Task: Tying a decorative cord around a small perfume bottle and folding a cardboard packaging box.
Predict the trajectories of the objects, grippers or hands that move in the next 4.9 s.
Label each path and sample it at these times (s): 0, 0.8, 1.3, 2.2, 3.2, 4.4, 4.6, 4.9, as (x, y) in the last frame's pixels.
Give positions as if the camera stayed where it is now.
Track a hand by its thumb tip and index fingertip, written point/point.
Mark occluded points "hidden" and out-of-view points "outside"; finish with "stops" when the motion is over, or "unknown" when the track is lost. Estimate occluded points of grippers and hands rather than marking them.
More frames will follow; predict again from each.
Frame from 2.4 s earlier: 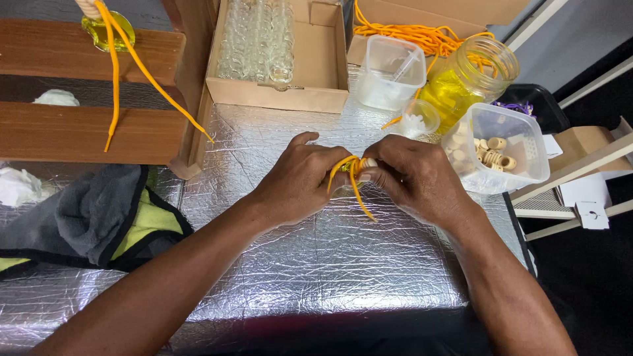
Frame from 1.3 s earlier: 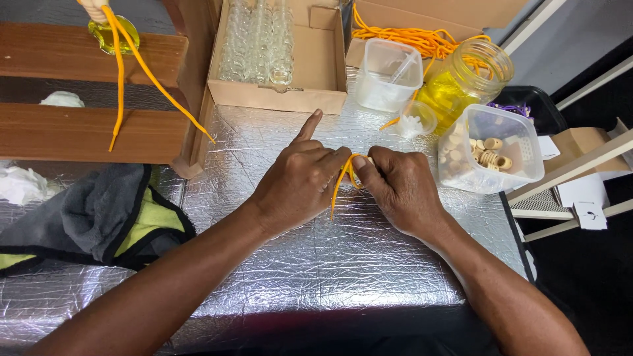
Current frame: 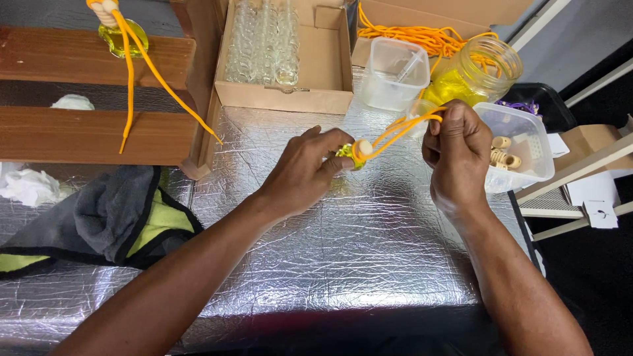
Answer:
small yellow perfume bottle with wooden cap: (351, 154) (292, 91) (307, 101) (328, 119) (322, 145) (341, 168) (329, 170) (326, 168)
orange cord: (399, 130) (331, 128) (336, 134) (350, 148) (380, 140) (357, 155) (351, 146) (343, 153)
left hand: (349, 160)/(356, 150) (289, 97)/(291, 88) (302, 104)/(308, 98) (324, 127)/(331, 118) (324, 152)/(331, 134) (346, 160)/(360, 155) (348, 153)/(354, 148) (356, 158)/(362, 155)
right hand: (459, 103)/(436, 133) (373, 157)/(394, 182) (406, 128)/(387, 118) (351, 164)/(349, 168) (444, 125)/(422, 146) (363, 162)/(364, 171) (378, 145)/(375, 154) (366, 152)/(364, 168)

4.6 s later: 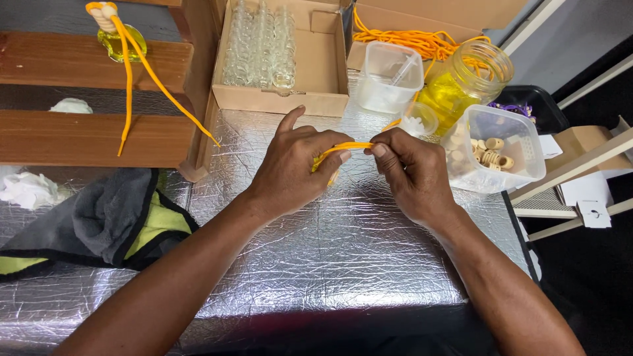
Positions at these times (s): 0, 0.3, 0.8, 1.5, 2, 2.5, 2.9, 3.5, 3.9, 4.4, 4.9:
small yellow perfume bottle with wooden cap: (326, 170) (323, 168) (319, 165) (312, 159) (322, 158) (331, 160) (330, 161) (327, 162) (327, 154) (319, 160) hidden
orange cord: (348, 146) (340, 153) (357, 149) (350, 141) (362, 140) (358, 144) (355, 163) (352, 139) (340, 156) (355, 152) (356, 150)
left hand: (345, 153)/(351, 148) (353, 158)/(359, 155) (325, 172)/(332, 158) (343, 163)/(316, 161) (338, 171)/(342, 157) (323, 171)/(352, 140) (365, 181)/(369, 150) (331, 132)/(333, 140) (339, 135)/(345, 142) (343, 154)/(352, 160) (343, 154)/(351, 163)
right hand: (375, 145)/(371, 154) (363, 152)/(361, 168) (399, 132)/(389, 143) (382, 141)/(378, 156) (402, 129)/(391, 144) (391, 137)/(381, 150) (368, 161)/(375, 177) (376, 145)/(369, 144) (356, 160)/(350, 163) (353, 163)/(353, 164) (358, 155)/(356, 156)

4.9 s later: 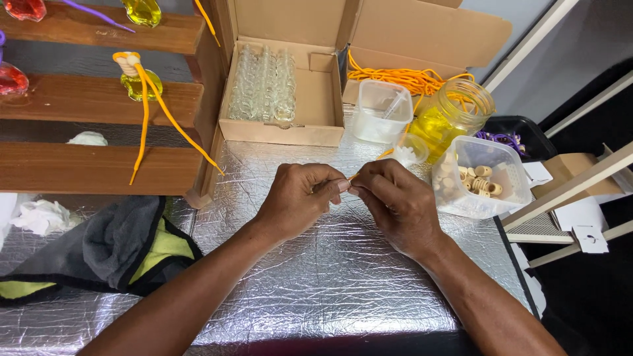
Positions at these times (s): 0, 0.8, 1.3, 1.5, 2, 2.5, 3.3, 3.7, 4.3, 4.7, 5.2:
small yellow perfume bottle with wooden cap: hidden hidden (300, 186) (287, 183) (257, 178) stops
orange cord: (351, 179) (347, 191) (383, 151) (378, 146) (332, 181) (325, 185) (334, 172) stops
left hand: (339, 183)/(347, 191) (343, 187)/(347, 199) (319, 166)/(323, 175) (309, 150)/(315, 165) (353, 186)/(360, 160) (340, 187)/(347, 185) (330, 176)/(336, 175) (331, 176)/(337, 176) (329, 175)/(334, 176) stops
right hand: (353, 184)/(351, 185) (354, 188)/(353, 184) (459, 137)/(475, 135) (456, 133)/(476, 128) (355, 183)/(353, 168) (353, 181)/(360, 162) (461, 182)/(457, 181) (464, 183)/(462, 179) (454, 180)/(453, 172) (456, 179)/(448, 172) (457, 174)/(457, 172)

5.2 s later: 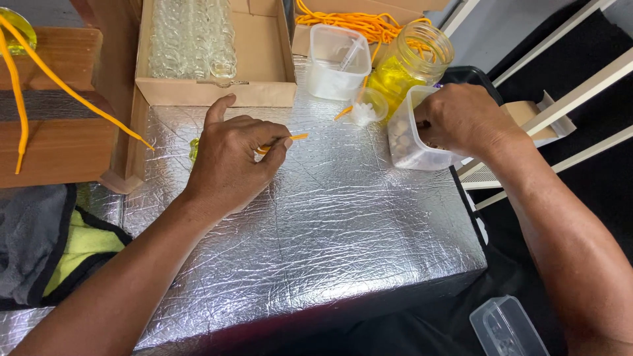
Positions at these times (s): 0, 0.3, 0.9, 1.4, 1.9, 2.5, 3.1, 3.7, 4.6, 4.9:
small yellow perfume bottle with wooden cap: (195, 149) (195, 149) (195, 149) (195, 149) (195, 149) (195, 149) (195, 149) (195, 149) (247, 140) (245, 135)
orange cord: (288, 139) (289, 139) (288, 139) (289, 139) (294, 139) (290, 143) (273, 154) (299, 147) (352, 133) (295, 149)
small wooden bead: hidden hidden hidden hidden (320, 128) (310, 141) (302, 147) (308, 150) (268, 116) (267, 115)
left hand: (281, 144)/(289, 143) (282, 144)/(289, 143) (285, 141)/(290, 146) (287, 140)/(293, 145) (287, 141)/(293, 145) (287, 144)/(293, 148) (297, 149)/(305, 152) (302, 155)/(312, 146) (269, 120)/(276, 112) (265, 120)/(277, 108)
right hand: (416, 129)/(416, 127) (421, 127)/(425, 125) (430, 129)/(427, 123) (447, 101)/(441, 99) (322, 138)/(321, 128) (313, 147)/(310, 140) (305, 152)/(302, 144) (310, 152)/(313, 162) (444, 149)/(441, 155) (338, 168)/(339, 167)

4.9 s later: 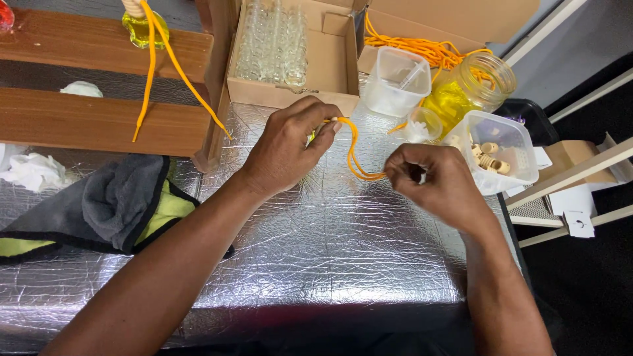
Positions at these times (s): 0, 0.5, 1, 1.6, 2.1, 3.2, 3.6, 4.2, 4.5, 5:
small yellow perfume bottle with wooden cap: (312, 135) (339, 184) (336, 161) (347, 179) (349, 185) (348, 159) (338, 150) (338, 161) (338, 163) (339, 175)
orange cord: (353, 153) (374, 161) (368, 152) (379, 153) (377, 160) (386, 156) (390, 157) (383, 159) (381, 162) (379, 164)
small wooden bead: (334, 120) (357, 154) (357, 150) (371, 157) (369, 165) (369, 154) (369, 150) (367, 155) (367, 158) (362, 158)
left hand: (331, 124)/(344, 115) (354, 158)/(363, 155) (356, 155)/(358, 152) (355, 158)/(360, 156) (367, 171)/(374, 167) (360, 170)/(370, 143) (349, 159)/(367, 141) (355, 160)/(368, 148) (358, 166)/(369, 152) (360, 161)/(368, 149)
right hand: (390, 176)/(390, 176) (360, 163)/(350, 148) (378, 145)/(379, 162) (384, 136)/(380, 150) (380, 145)/(376, 154) (379, 145)/(376, 148) (377, 150)/(377, 155) (367, 162)/(369, 163) (369, 163)/(366, 166) (368, 159)/(361, 159)

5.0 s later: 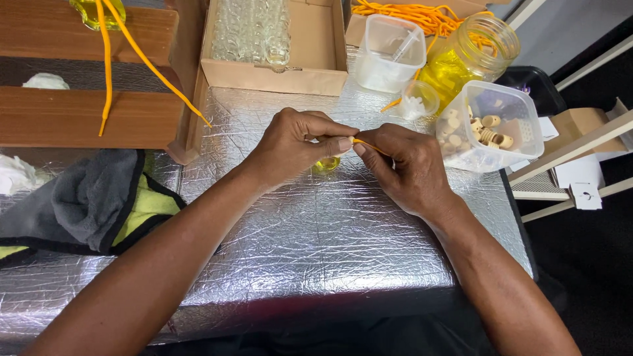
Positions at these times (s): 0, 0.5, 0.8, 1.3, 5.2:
small yellow perfume bottle with wooden cap: (327, 160) (325, 164) (335, 171) (332, 171) (327, 149)
orange cord: (370, 146) (380, 158) (362, 147) (362, 140) (365, 131)
left hand: (349, 144)/(358, 131) (354, 150)/(353, 143) (355, 146)/(353, 140) (346, 145)/(346, 139) outside
right hand: (358, 141)/(351, 142) (361, 149)/(357, 156) (373, 141)/(372, 164) (364, 135)/(356, 150) (371, 134)/(360, 125)

